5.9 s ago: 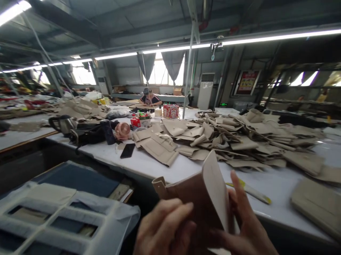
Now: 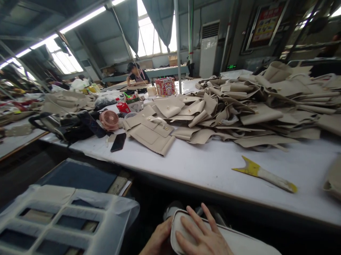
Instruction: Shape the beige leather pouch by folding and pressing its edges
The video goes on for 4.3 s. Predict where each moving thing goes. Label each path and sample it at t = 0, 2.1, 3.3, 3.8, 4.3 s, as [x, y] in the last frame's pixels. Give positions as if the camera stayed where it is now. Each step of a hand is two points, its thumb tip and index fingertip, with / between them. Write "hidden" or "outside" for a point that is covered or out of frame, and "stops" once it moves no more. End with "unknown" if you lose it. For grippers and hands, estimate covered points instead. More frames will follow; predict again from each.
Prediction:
beige leather pouch: [218, 239] [224, 246] hidden [230, 237] [227, 242]
right hand: [181, 241]/[177, 233] [194, 243]/[188, 222] unknown

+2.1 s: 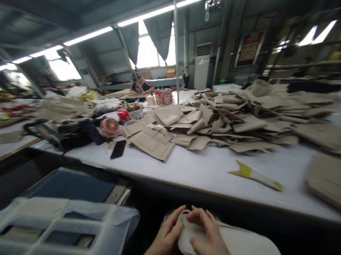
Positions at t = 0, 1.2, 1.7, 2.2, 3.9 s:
beige leather pouch: [224, 241] hidden [229, 234] [226, 239] [219, 239]

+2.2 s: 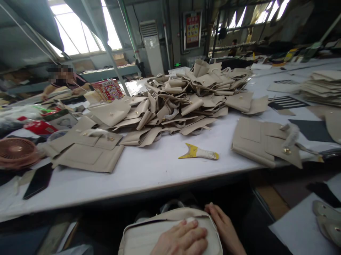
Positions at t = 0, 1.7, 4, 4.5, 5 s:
beige leather pouch: [170, 234] [163, 238] [196, 235] [194, 233] [202, 237]
right hand: [212, 204]/[206, 209] [195, 212]/[196, 220] unknown

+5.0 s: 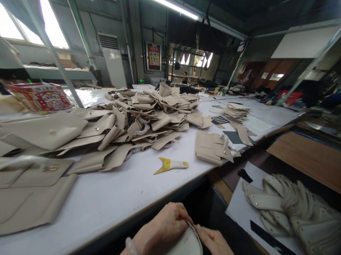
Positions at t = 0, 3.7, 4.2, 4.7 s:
beige leather pouch: [186, 244] outside outside outside
left hand: [183, 226]/[196, 227] outside unknown
right hand: [196, 224]/[194, 246] outside outside outside

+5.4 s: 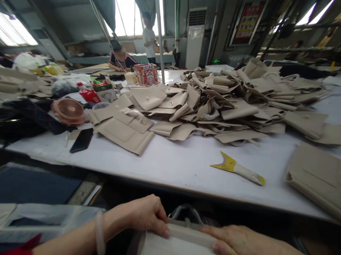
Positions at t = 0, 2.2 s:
beige leather pouch: [176, 241] outside
left hand: [168, 238]/[167, 235] outside
right hand: [214, 246]/[201, 232] outside

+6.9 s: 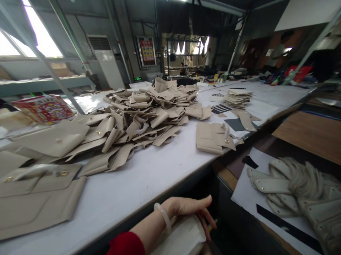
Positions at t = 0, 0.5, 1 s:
beige leather pouch: [181, 239] [183, 227] [181, 232]
left hand: [209, 193]/[216, 233] [214, 207]/[210, 242] [193, 252]/[209, 239]

